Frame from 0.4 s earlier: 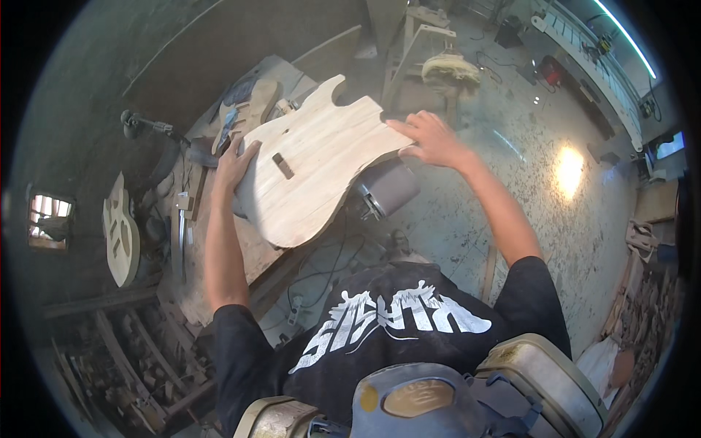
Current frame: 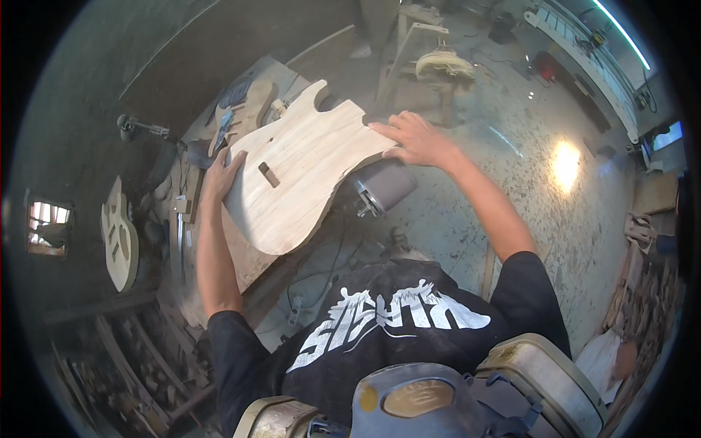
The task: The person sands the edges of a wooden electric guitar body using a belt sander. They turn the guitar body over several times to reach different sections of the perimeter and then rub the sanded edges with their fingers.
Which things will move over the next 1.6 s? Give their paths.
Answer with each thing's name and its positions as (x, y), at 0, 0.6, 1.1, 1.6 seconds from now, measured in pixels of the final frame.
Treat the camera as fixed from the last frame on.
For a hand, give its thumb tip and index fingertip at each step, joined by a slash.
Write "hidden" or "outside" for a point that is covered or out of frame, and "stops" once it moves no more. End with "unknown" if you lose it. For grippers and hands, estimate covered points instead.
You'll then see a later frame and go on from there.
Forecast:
pale wooden guitar body: (298, 166) (348, 141) (357, 138) (302, 160)
left hand: (245, 152)/(229, 146) (296, 117)/(275, 112) (304, 115)/(281, 107) (248, 139)/(232, 132)
right hand: (387, 156)/(375, 124) (436, 144)/(427, 112) (444, 141)/(435, 108) (383, 163)/(374, 129)

